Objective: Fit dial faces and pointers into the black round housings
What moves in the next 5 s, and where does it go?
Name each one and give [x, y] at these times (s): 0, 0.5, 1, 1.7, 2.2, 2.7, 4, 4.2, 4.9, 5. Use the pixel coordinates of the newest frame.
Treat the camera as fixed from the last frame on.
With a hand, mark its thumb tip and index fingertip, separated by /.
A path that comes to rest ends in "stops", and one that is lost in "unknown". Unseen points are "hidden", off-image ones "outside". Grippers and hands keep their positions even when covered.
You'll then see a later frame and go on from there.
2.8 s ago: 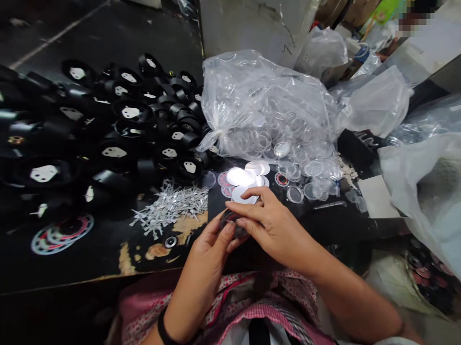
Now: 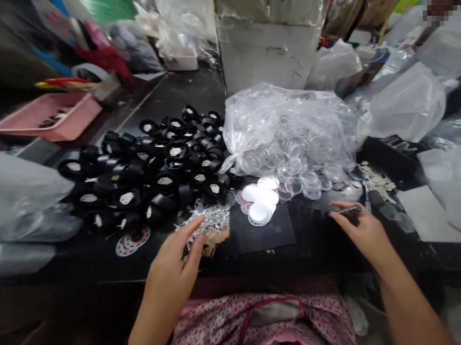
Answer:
black round housing: hidden [233, 220] [222, 253] [212, 237] [225, 242] [223, 258] [209, 238] [214, 239] [215, 249] [216, 250]
printed dial face: hidden [258, 216] [259, 212] [236, 234] [229, 243] [224, 261] [209, 239] [216, 240] [219, 247] [220, 248]
small white pointer: hidden hidden hidden hidden hidden hidden [211, 244] [217, 243] [217, 256] [218, 256]
left hand: [207, 233]/[207, 215] [233, 227]/[223, 199] [218, 252]/[222, 238] [198, 233]/[212, 217] [219, 244]/[222, 228] [224, 260]/[225, 244] [206, 240]/[205, 227] [217, 244]/[214, 229] [218, 254]/[215, 243] [217, 255]/[213, 246]
right hand: [335, 213]/[336, 204] [251, 235]/[251, 218] [257, 215]/[258, 203] [234, 238]/[229, 227] [228, 232]/[228, 231] [226, 249]/[223, 242] [211, 242]/[214, 249] [221, 241]/[225, 247] [223, 250]/[233, 263] [221, 251]/[232, 264]

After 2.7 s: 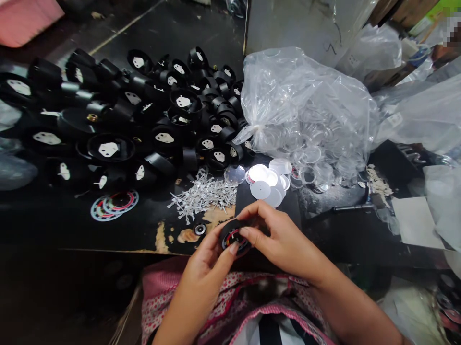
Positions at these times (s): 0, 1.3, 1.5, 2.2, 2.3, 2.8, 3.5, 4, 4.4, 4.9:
black round housing: [235, 237] [221, 213] [226, 215] [229, 226] [229, 227] [233, 228] [233, 233] [234, 245] [258, 233] [278, 223]
printed dial face: [236, 241] [221, 214] [228, 217] [234, 225] [235, 226] [240, 233] [239, 238] [257, 232] [268, 227] [279, 223]
small white pointer: hidden [226, 220] [231, 221] [233, 234] [234, 234] [239, 237] [240, 241] [243, 235] [246, 230] [278, 223]
left hand: [235, 239]/[233, 222] [219, 215]/[215, 201] [230, 221]/[225, 204] [232, 232]/[229, 220] [231, 233]/[226, 222] [238, 236]/[232, 220] [238, 243]/[233, 224] [238, 250]/[235, 227] unknown
right hand: [241, 228]/[238, 220] [228, 219]/[229, 227] [236, 219]/[238, 226] [239, 229]/[250, 243] [237, 230]/[248, 244] [248, 231]/[249, 243] [248, 235]/[249, 246] [251, 245]/[256, 262] [252, 238]/[273, 248] [369, 200]/[361, 195]

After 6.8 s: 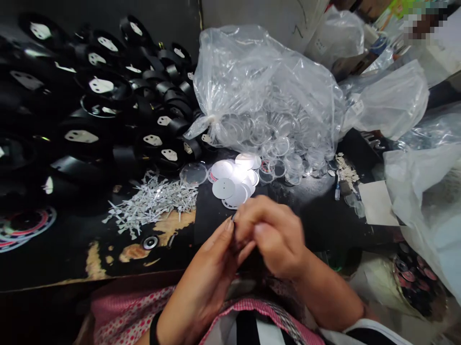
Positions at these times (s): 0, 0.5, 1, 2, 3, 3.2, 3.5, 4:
black round housing: [236, 224] [243, 219] [242, 216] [230, 226] [250, 201] [259, 203] [260, 207] [265, 207]
printed dial face: [242, 221] [243, 219] [242, 216] [230, 226] [250, 202] [259, 204] hidden hidden
small white pointer: hidden [242, 217] [241, 215] [231, 226] hidden hidden hidden hidden
clear round lens: hidden hidden hidden [284, 162] [253, 199] [259, 202] [260, 208] [265, 208]
left hand: [239, 215]/[248, 211] [231, 218]/[244, 214] [233, 214]/[238, 205] [232, 219]/[234, 218] [256, 191]/[258, 179] [267, 204]/[262, 183] [271, 213]/[266, 192] [273, 213]/[272, 192]
right hand: [265, 226]/[258, 250] [346, 188]/[333, 191] [302, 205]/[294, 203] [286, 167]/[278, 157] [259, 193]/[244, 183] [264, 180]/[261, 194] [260, 183]/[267, 200] [273, 178]/[278, 202]

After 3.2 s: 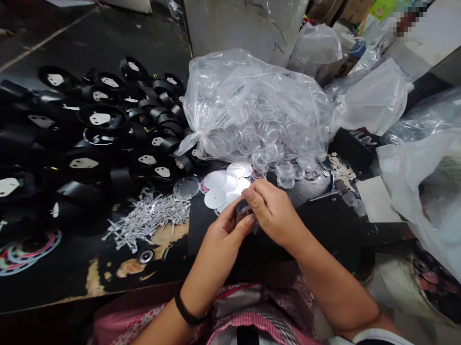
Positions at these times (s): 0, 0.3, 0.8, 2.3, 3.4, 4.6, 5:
black round housing: hidden hidden hidden outside [156, 243] [182, 253] [106, 277]
printed dial face: hidden hidden hidden hidden [212, 199] [186, 256] [110, 276]
left hand: [253, 213]/[249, 192] [258, 221]/[255, 201] [260, 221]/[260, 200] outside [141, 240]/[161, 220] [185, 259]/[189, 237] [108, 271]/[120, 251]
right hand: [245, 189]/[247, 203] [239, 194]/[253, 209] [254, 188]/[264, 210] [239, 196]/[235, 190] [214, 200]/[213, 195] [188, 246]/[191, 237] [169, 227]/[171, 229]

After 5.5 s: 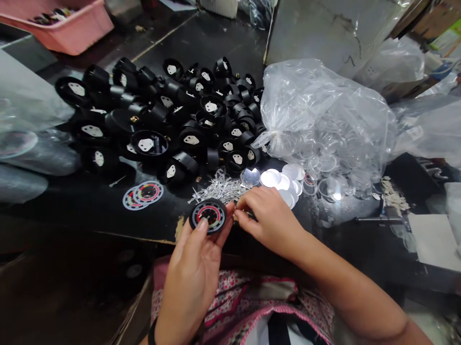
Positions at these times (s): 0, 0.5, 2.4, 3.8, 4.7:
metal pen-shaped tool: [373, 219] [373, 219] [373, 219] [343, 231] [351, 227]
black round housing: [208, 217] [244, 210] hidden [281, 226] [279, 223]
printed dial face: [208, 217] [244, 212] hidden [278, 226] [277, 225]
small white pointer: [236, 213] [249, 215] hidden [279, 226] [284, 228]
left hand: [206, 216]/[211, 208] [244, 211]/[241, 198] unknown
right hand: [234, 211]/[240, 213] [254, 215]/[254, 223] [347, 228]/[344, 241] [356, 230]/[346, 223] [291, 230]/[287, 229]

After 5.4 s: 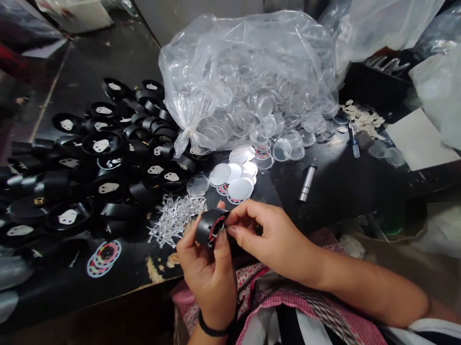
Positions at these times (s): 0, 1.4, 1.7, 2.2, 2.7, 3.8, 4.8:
black round housing: [212, 227] [210, 226] [218, 219] [228, 215] [229, 218] [226, 212] [226, 212]
printed dial face: [218, 229] [215, 230] [218, 220] [228, 215] [230, 218] [226, 212] [226, 212]
small white pointer: [223, 226] [222, 229] [232, 224] [232, 223] [252, 209] [239, 230] [239, 230]
left hand: [222, 230]/[205, 222] [220, 228]/[206, 220] [223, 222]/[214, 214] [226, 215]/[223, 211] [231, 220]/[216, 198] [229, 225]/[232, 234] [239, 223]/[239, 229]
right hand: [231, 230]/[226, 230] [226, 235]/[227, 233] [236, 220]/[227, 215] [241, 224]/[236, 221] [252, 213]/[252, 210] [243, 235]/[245, 238] [246, 233]/[247, 244]

